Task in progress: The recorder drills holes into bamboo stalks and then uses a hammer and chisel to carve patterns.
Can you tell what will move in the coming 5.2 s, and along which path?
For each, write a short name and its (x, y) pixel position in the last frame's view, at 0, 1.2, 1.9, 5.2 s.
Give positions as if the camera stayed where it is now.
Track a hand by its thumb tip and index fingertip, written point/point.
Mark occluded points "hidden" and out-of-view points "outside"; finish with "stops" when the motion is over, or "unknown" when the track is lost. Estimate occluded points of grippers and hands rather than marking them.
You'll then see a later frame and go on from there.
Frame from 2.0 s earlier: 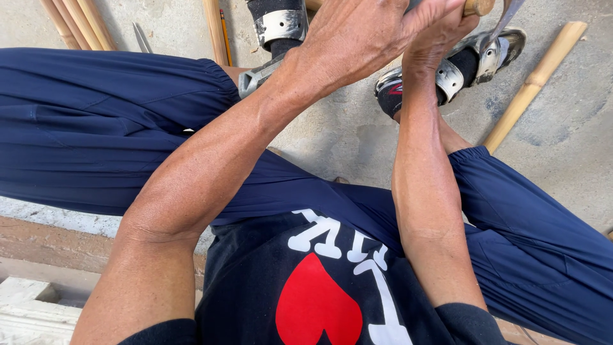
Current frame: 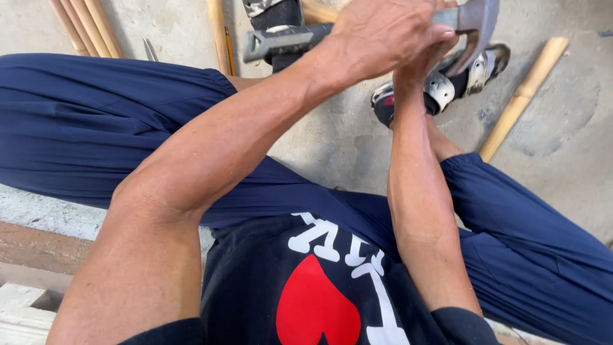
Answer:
claw hammer: (402, 27) (312, 15) (322, 19) (297, 26)
left hand: (456, 30)/(431, 17) (339, 16)/(327, 20) (340, 25)/(321, 49) (314, 15)/(315, 19)

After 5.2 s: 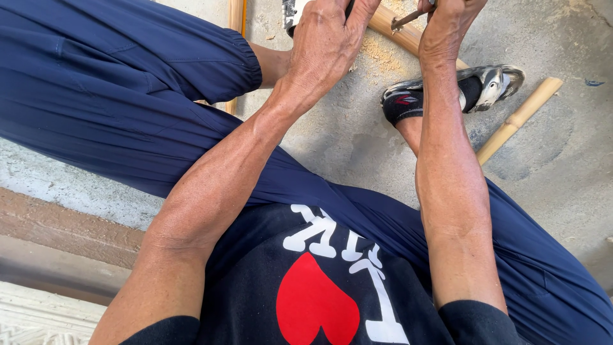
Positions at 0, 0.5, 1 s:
left hand: (374, 3)/(367, 8) (374, 3)/(368, 7) (388, 6)/(376, 6)

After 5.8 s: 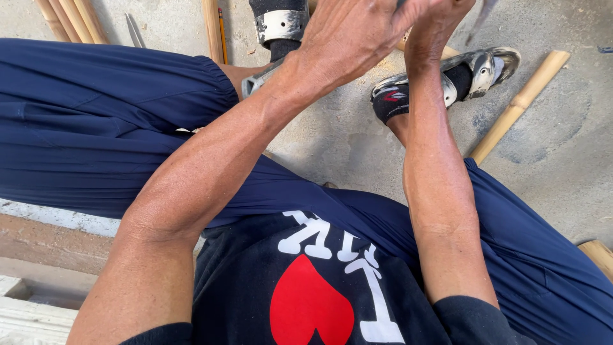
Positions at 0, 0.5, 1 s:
claw hammer: (388, 10) (390, 15) (371, 4)
left hand: (424, 3)/outside (426, 15)/outside (405, 1)/outside
right hand: outside/(430, 2) (407, 25)/(423, 11) outside

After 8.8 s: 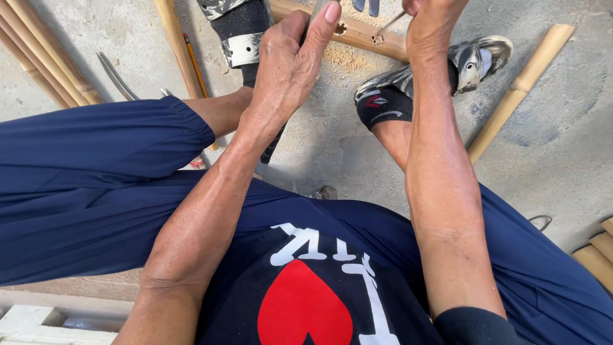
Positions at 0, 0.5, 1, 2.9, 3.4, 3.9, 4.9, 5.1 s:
claw hammer: (310, 25) (312, 25) (308, 26) hidden (317, 9) (313, 16) (317, 19) (319, 19)
wooden-handled chisel: hidden hidden hidden hidden (386, 17) (409, 16) (420, 11) (418, 12)

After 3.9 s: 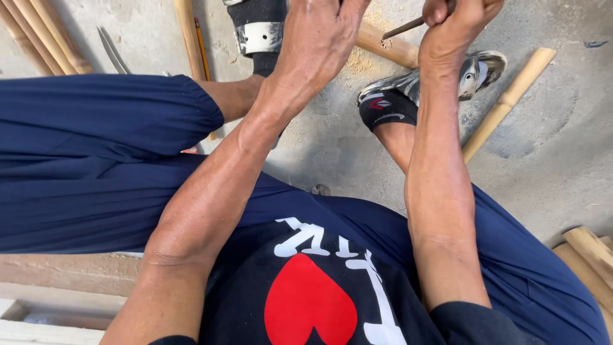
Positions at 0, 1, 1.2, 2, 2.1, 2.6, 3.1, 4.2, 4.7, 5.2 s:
claw hammer: (339, 5) (343, 8) (345, 8) (346, 8) (347, 9) (347, 8) (382, 30) (347, 15) (358, 16) (360, 18)
wooden-handled chisel: (426, 18) (437, 14) (435, 16) (436, 13) (436, 14) (434, 12) hidden (442, 12) (444, 11) (443, 16)
left hand: outside/(352, 5) (371, 3)/(360, 13) (373, 3)/(360, 15) (375, 1)/(364, 7) (375, 2)/(364, 7) (376, 3)/(366, 6) (401, 42)/(364, 46) (364, 22)/(342, 46) (373, 24)/(350, 52) (376, 26)/(353, 54)
right hand: outside outside/(448, 5) outside/(443, 7) outside/(448, 0) outside outside (398, 7)/(395, 15) outside outside outside/(465, 7)

